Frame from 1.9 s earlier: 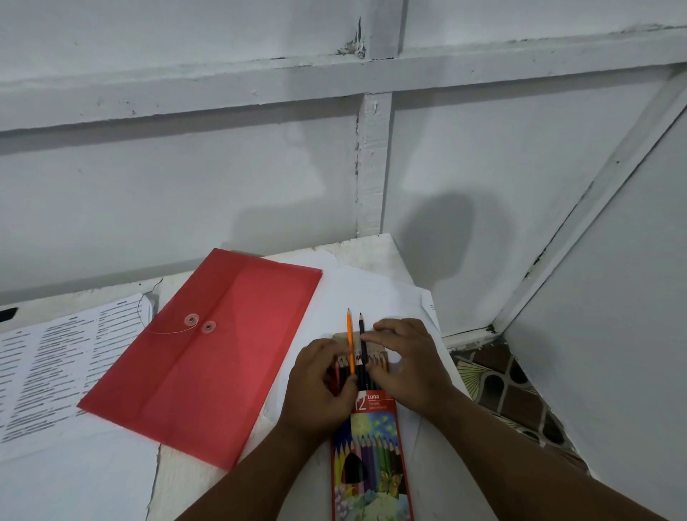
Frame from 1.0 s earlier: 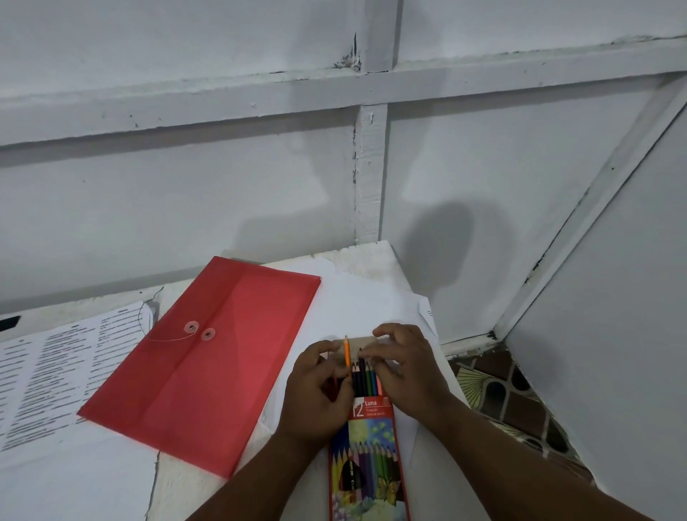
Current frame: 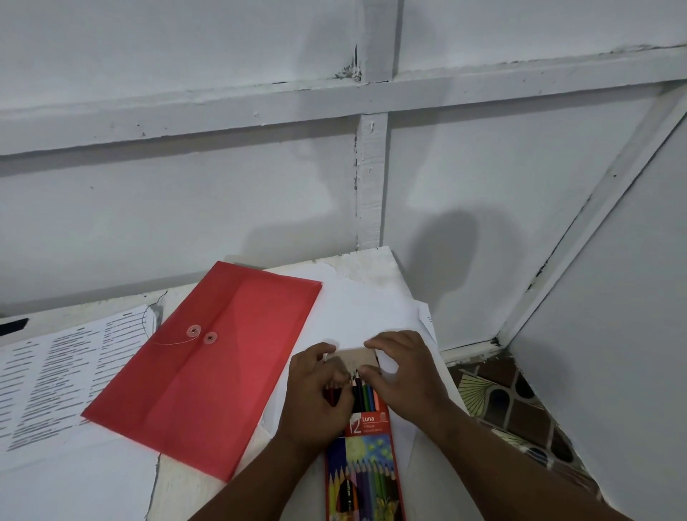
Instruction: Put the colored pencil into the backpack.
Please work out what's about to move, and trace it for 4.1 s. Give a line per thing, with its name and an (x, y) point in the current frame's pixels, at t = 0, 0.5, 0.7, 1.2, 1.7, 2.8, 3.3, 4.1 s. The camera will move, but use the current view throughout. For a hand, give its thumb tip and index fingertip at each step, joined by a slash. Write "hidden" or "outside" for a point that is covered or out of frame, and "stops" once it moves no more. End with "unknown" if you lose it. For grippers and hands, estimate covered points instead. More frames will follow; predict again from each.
red colored pencil box: (363, 464) (363, 464) (363, 462) (362, 462) (362, 461) (374, 469) (369, 486) (366, 450)
left hand: (351, 385)/(349, 377) (345, 381)/(351, 369) (343, 377)/(348, 369) (353, 376)/(349, 376) (352, 380)/(351, 365) (325, 393)/(323, 370) (334, 393)/(331, 382) (317, 404)/(318, 368)
right hand: (361, 368)/(366, 342) (358, 374)/(363, 342) (360, 372)/(357, 359) (363, 369)/(358, 365) (365, 371)/(361, 367) (362, 372)/(380, 357) (352, 424)/(380, 399) (324, 468)/(357, 401)

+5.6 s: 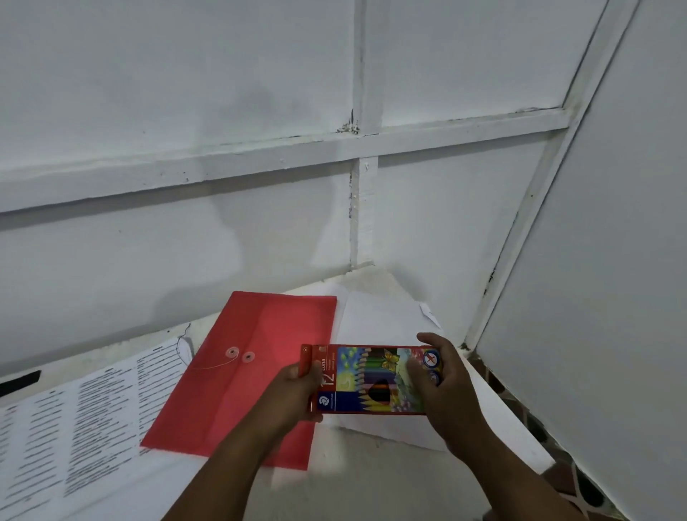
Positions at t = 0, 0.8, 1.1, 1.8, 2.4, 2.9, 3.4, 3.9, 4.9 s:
red colored pencil box: (371, 379) (326, 423) outside outside outside outside outside outside outside
left hand: (320, 359)/(336, 372) (312, 471)/(282, 447) outside outside outside outside outside outside outside
right hand: (411, 361)/(418, 337) (369, 367)/(371, 338) (222, 509)/(213, 435) outside outside outside outside outside outside

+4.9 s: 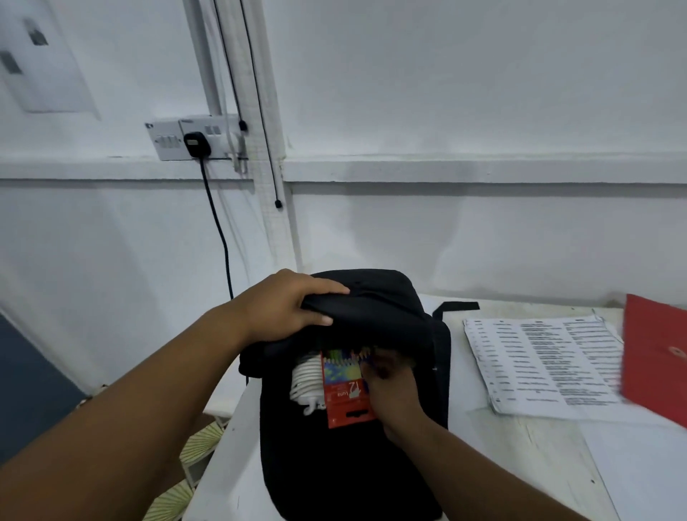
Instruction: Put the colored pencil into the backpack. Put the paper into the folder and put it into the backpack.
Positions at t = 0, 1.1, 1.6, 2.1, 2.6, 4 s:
black backpack: (349, 381) (348, 390) (350, 393) (349, 392) (345, 388) (321, 364)
stapled papers with printed columns: (553, 363) (553, 363) (553, 363) (553, 363) (553, 363) (570, 383)
left hand: (328, 321)/(349, 288) (336, 378)/(349, 325) (338, 413)/(334, 362) (316, 380)/(320, 360) (383, 433)/(388, 399) (557, 395)/(537, 391)
right hand: (364, 363)/(366, 356) (393, 395)/(385, 379) (381, 416)/(375, 397) (350, 407)/(338, 371) (424, 442)/(408, 425) outside

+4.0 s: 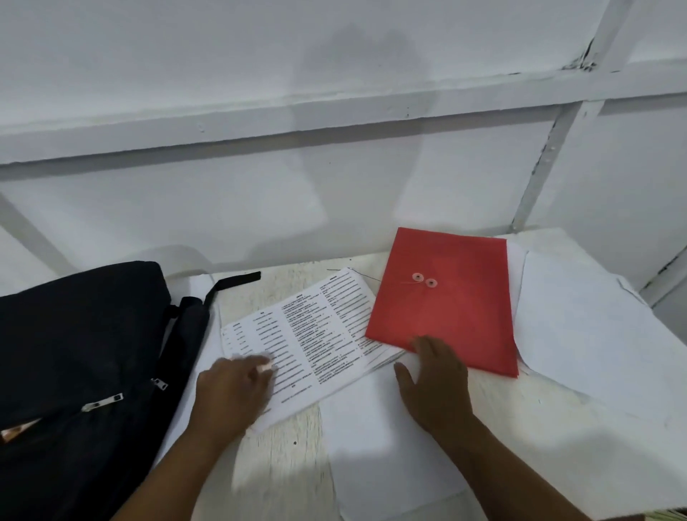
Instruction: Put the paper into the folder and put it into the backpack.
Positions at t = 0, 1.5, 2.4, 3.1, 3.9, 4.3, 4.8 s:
stapled papers with printed columns: (311, 344) (191, 346) (235, 310) (270, 366) (248, 362) stops
printed invoice sheet with blank back: (386, 440) (386, 440) (386, 440) (386, 440) (386, 440) (400, 425) (406, 372)
left hand: (271, 367)/(270, 363) (164, 356)/(169, 310) (219, 357)/(187, 298) (251, 394)/(260, 366) (336, 473)/(362, 429) (347, 490)/(367, 462) (355, 339)/(369, 339)
right hand: (397, 367)/(410, 344) (278, 362)/(303, 330) (315, 342)/(313, 310) (336, 390)/(345, 356) outside/(393, 460) (415, 506)/(410, 495) (453, 375)/(546, 345)

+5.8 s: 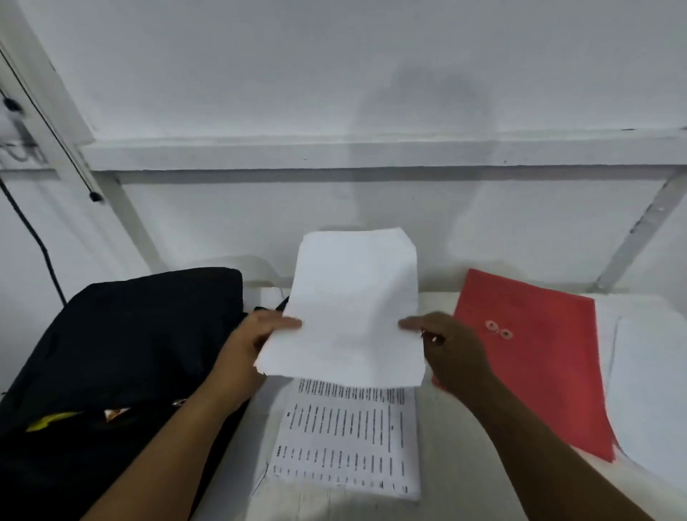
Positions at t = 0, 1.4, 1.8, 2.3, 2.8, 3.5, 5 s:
printed invoice sheet with blank back: (349, 312) (347, 402) (352, 404) (366, 383) (366, 383) (366, 383) hidden
white paper with folded corner: (649, 397) (649, 397) (649, 397) (649, 397) (649, 397) outside (364, 407)
left hand: (299, 370)/(296, 329) (298, 417)/(303, 397) (298, 413)/(302, 410) (356, 399)/(360, 379) (580, 433)/(579, 405) (662, 421)/(674, 436) (324, 426)/(320, 392)
right hand: (425, 336)/(400, 321) (397, 421)/(407, 408) (397, 426)/(408, 410) (437, 423)/(442, 410) outside outside (409, 419)/(415, 387)

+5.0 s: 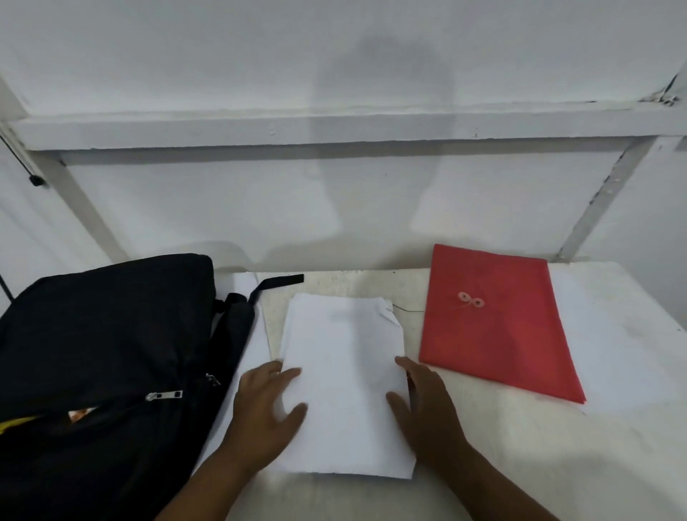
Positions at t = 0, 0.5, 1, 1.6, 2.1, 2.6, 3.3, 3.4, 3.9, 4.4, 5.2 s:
white hole-punched paper: (601, 344) (601, 344) (601, 344) (601, 344) (601, 344) (601, 344) (629, 340) (650, 329) (633, 306) (492, 342) (348, 383)
left hand: (307, 407)/(301, 374) (299, 406)/(288, 377) (299, 406)/(290, 379) (360, 383)/(352, 356) (551, 395)/(526, 349) (551, 383)/(514, 364) (547, 381)/(521, 364) (545, 371)/(523, 365) (595, 333)/(563, 308) (453, 365)/(444, 323) (307, 410)/(300, 382)
right hand: (390, 393)/(394, 362) (394, 406)/(397, 378) (399, 406)/(401, 385) (441, 382)/(437, 367) (602, 381)/(604, 358) (623, 376)/(677, 348) outside outside outside (562, 367)/(555, 330) (402, 405)/(404, 386)

